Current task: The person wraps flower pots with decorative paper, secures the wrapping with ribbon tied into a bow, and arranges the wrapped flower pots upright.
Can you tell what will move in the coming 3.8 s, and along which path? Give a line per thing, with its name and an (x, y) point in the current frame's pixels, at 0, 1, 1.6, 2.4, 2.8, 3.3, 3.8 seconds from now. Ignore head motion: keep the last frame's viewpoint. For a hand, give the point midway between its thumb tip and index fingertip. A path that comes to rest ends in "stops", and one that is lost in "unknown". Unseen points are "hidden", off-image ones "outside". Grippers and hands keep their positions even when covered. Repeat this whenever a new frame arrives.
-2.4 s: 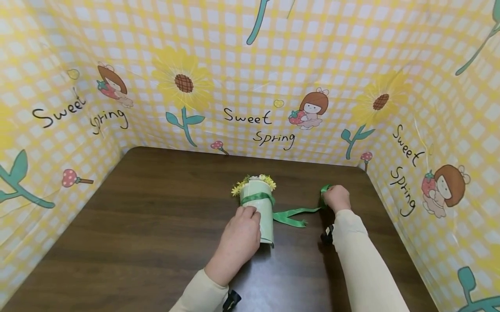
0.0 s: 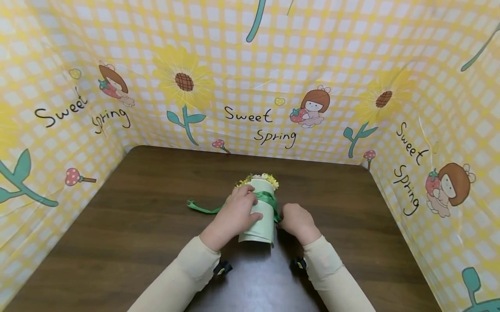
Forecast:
left hand: (251, 209) (249, 208) (252, 207) (251, 202) (250, 201) stops
right hand: (273, 225) (307, 220) (260, 207) (261, 199) (262, 196) (257, 199) (251, 203)

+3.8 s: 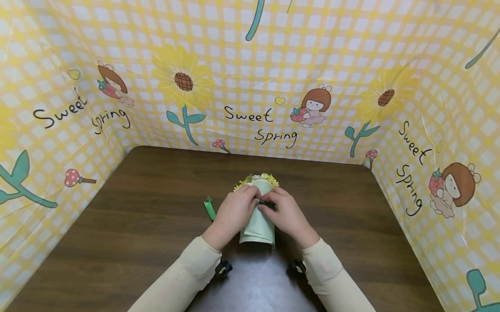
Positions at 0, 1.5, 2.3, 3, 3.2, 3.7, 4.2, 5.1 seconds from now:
right hand: (252, 204) (261, 202) (261, 200) (262, 198) (262, 198) (263, 199) (262, 196) (265, 200)

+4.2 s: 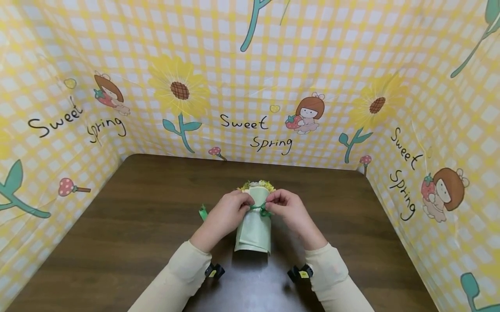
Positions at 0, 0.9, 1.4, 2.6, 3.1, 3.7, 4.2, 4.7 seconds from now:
left hand: (244, 205) (244, 206) (243, 206) (240, 204) (238, 205) (237, 207) (235, 206) (233, 206)
right hand: (258, 202) (261, 206) (262, 209) (267, 210) (269, 211) stops

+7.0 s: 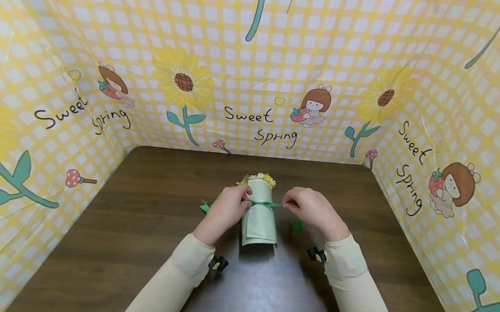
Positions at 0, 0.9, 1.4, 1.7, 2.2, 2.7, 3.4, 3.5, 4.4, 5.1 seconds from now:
right hand: (275, 207) (292, 210) (299, 216) (289, 188) (251, 175) (258, 197) (247, 200) (247, 200) (250, 197) (248, 203)

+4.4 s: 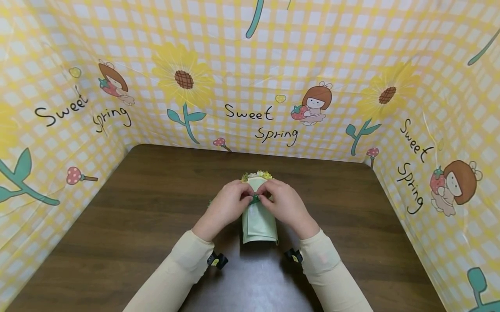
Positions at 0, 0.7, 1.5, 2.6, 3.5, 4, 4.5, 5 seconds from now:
left hand: (245, 197) (244, 195) (243, 192) (244, 200) (248, 197) (248, 196) (237, 190) (231, 191)

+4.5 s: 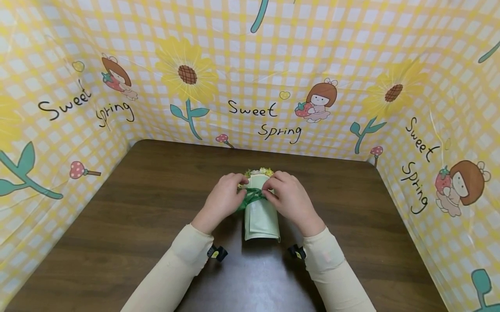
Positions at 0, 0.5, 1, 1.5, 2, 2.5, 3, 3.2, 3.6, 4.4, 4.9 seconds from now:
green satin ribbon: (254, 195) (252, 195) (252, 197) (259, 194) (266, 196) (269, 196) (264, 196) stops
left hand: (239, 187) (233, 188) (235, 182) (247, 195) (261, 213) (263, 210) (254, 191) (253, 193) stops

